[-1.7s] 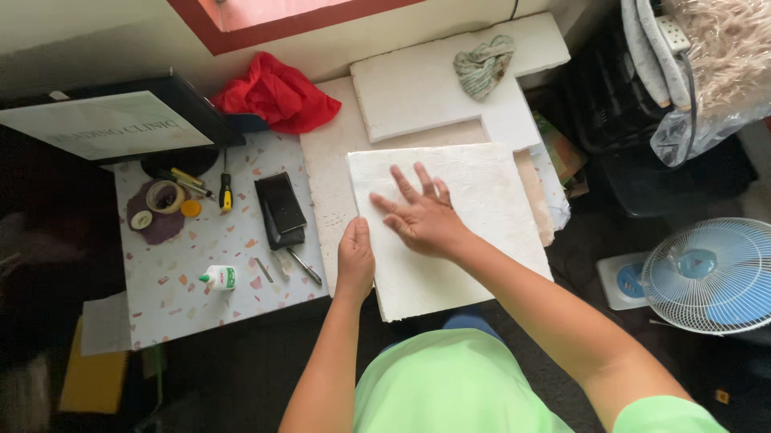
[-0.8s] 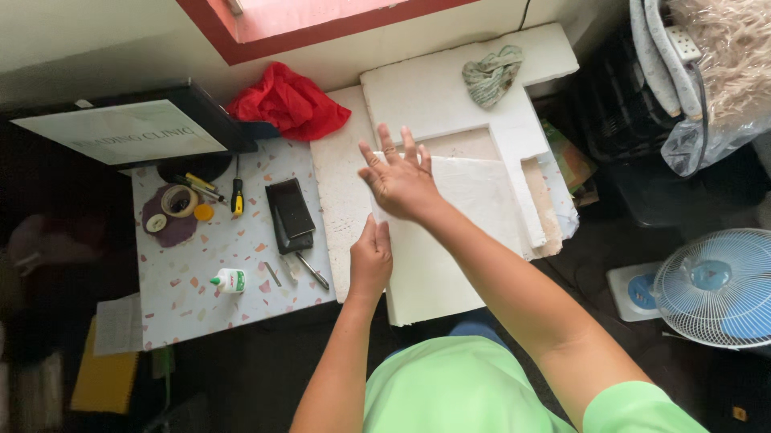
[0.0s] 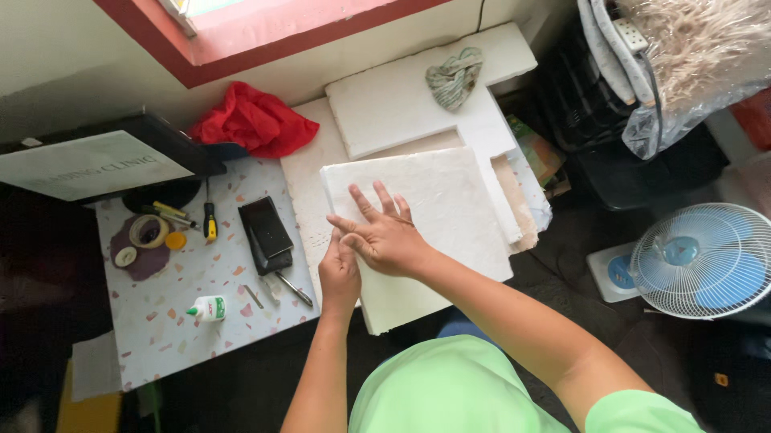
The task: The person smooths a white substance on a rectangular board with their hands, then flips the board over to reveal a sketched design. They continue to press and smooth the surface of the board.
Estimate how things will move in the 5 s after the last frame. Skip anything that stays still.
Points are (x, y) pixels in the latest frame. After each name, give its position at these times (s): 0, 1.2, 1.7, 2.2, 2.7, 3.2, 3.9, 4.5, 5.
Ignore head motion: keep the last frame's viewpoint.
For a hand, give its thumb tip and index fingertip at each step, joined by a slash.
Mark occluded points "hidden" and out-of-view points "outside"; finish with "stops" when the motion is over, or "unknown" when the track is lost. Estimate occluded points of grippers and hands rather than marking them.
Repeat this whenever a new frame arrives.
white rectangular foam board with sketch on one side: (413, 236) (407, 249) (393, 253) (387, 246) (376, 230) (373, 210) (351, 204) (338, 198) (332, 200)
left hand: (345, 238)/(339, 224) (302, 251)/(318, 253) (286, 259)/(300, 271) (291, 253)/(296, 269) (285, 241)/(291, 258) (277, 231)/(311, 212) (274, 232)/(302, 212) (277, 237)/(301, 219) (272, 241)/(295, 219)
right hand: (343, 240)/(331, 216) (463, 157)/(456, 145) (484, 154)/(451, 160) (506, 174)/(456, 195) (507, 199)/(462, 209) (518, 186)/(471, 194) (454, 211)/(433, 213) (395, 266)/(373, 269) (408, 213)/(411, 200)

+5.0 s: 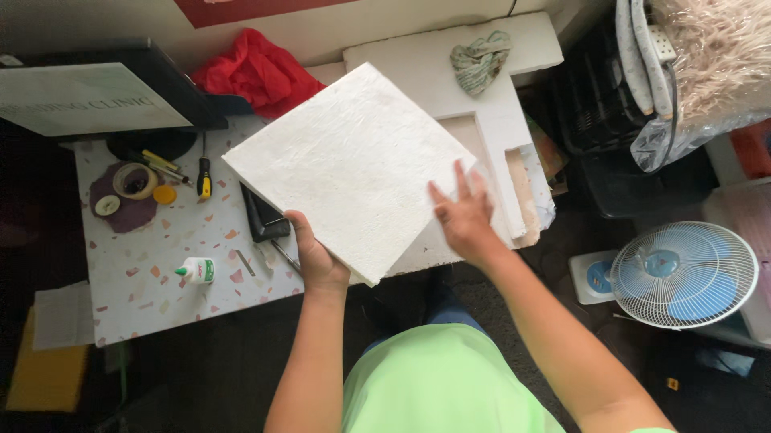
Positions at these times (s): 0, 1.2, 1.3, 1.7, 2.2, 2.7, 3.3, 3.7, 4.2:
white rectangular foam board with sketch on one side: (354, 171) (352, 185) (351, 190) (348, 182) (358, 191) (409, 221) (341, 212) (324, 193) (343, 185)
left hand: (289, 207)/(310, 186) (297, 210)/(321, 194) (297, 207)/(322, 192) (286, 208)/(311, 192) (288, 216)/(321, 193) (318, 223)/(357, 211) (249, 239)/(288, 214) (233, 224)/(264, 200) (271, 197)/(293, 184)
right hand: (428, 194)/(429, 181) (400, 228)/(392, 210) (393, 239)/(380, 221) (385, 233)/(372, 213) (372, 247)/(356, 220) (352, 212)/(341, 192) (454, 166)/(457, 190) (508, 156)/(456, 173) (439, 217)/(441, 230)

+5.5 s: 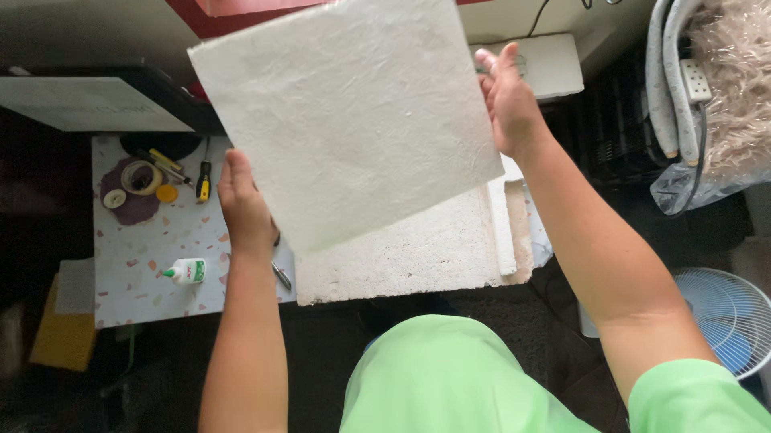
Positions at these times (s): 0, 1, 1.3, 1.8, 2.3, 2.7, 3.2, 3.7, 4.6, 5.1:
white rectangular foam board with sketch on one side: (355, 120) (408, 216) (402, 228) (398, 244) (390, 254) (385, 245) (396, 227) (389, 228) stops
left hand: (230, 152)/(247, 142) (297, 238)/(299, 219) (305, 250)/(305, 232) (306, 280)/(312, 251) (307, 285)/(306, 264) (312, 279)/(309, 260) (317, 267)/(319, 243) (308, 271)/(314, 243) stops
right hand: (513, 47)/(471, 58) (493, 186)/(494, 173) (489, 202)/(496, 183) (467, 232)/(481, 207) (461, 243)/(480, 219) (457, 232)/(475, 207) (461, 225)/(482, 202) (451, 226)/(474, 203) (448, 230)/(474, 206) (446, 230)/(472, 206)

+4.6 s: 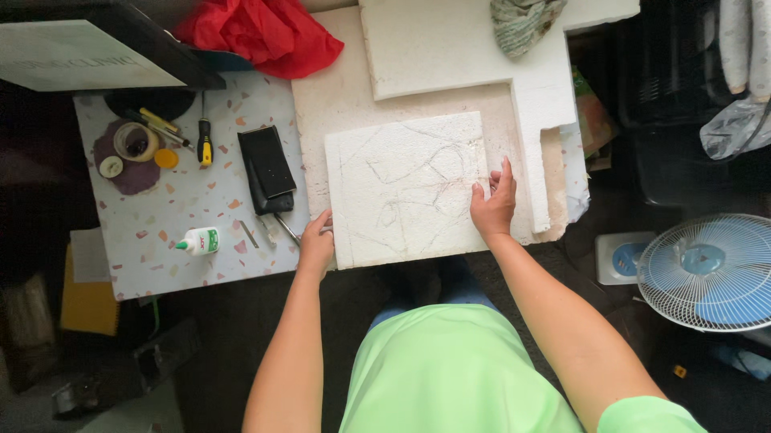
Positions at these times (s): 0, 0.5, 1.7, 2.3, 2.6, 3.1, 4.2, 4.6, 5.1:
left hand: (327, 237)/(328, 209) (325, 235)/(326, 210) (333, 226)/(331, 208) (333, 228)/(331, 210) (333, 228)/(332, 211) (333, 227)/(331, 209) (333, 230)/(324, 216) (368, 197)/(355, 178) (410, 181)/(397, 154)
right hand: (476, 186)/(506, 158) (474, 186)/(504, 158) (474, 181)/(505, 152) (476, 185)/(505, 156) (475, 186)/(505, 158) (485, 190)/(503, 159) (495, 195)/(523, 166) (470, 187)/(487, 157) (422, 164)/(428, 130)

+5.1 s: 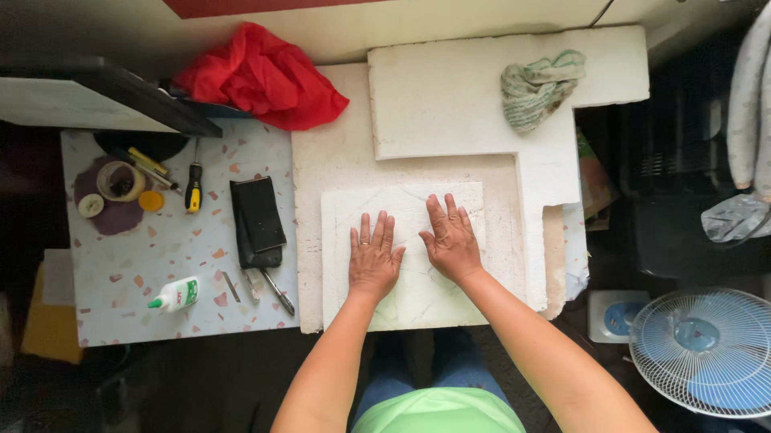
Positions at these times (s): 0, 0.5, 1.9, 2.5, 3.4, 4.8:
left hand: (403, 248)/(392, 218) (404, 249)/(390, 217) (394, 226)/(379, 194) (396, 226)/(379, 194) (400, 228)/(387, 195) (416, 254)/(396, 220)
right hand: (418, 233)/(426, 200) (419, 233)/(429, 200) (386, 214)/(395, 179) (401, 221)/(414, 183) (425, 222)/(436, 186) (419, 252)/(435, 216)

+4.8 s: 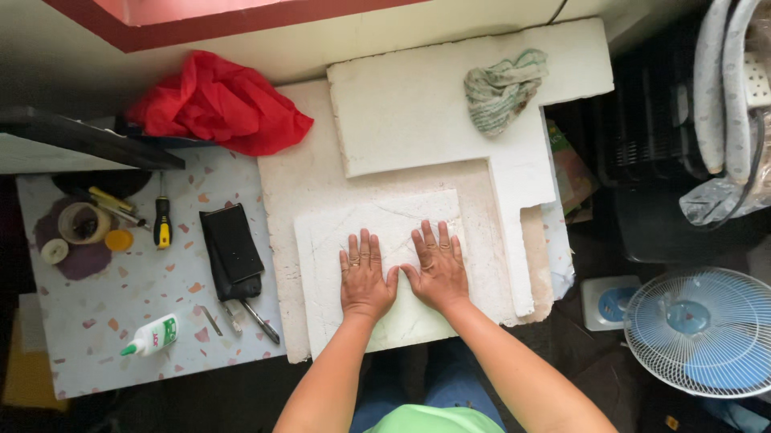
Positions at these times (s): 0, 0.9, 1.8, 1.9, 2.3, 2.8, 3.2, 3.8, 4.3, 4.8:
left hand: (397, 268)/(374, 236) (388, 284)/(362, 252) (391, 286)/(364, 258) (392, 287)/(365, 260) (388, 297)/(359, 265) (362, 323)/(308, 290) (349, 359)/(312, 306) (348, 359)/(313, 307) (349, 358)/(312, 307) (327, 255)/(299, 230)
right hand: (400, 267)/(412, 230) (397, 292)/(406, 256) (416, 288)/(428, 255) (417, 292)/(430, 258) (418, 292)/(429, 258) (418, 291)/(434, 257) (417, 292)/(434, 259) (417, 291)/(432, 258) (417, 292)/(434, 258) (423, 228)/(467, 195)

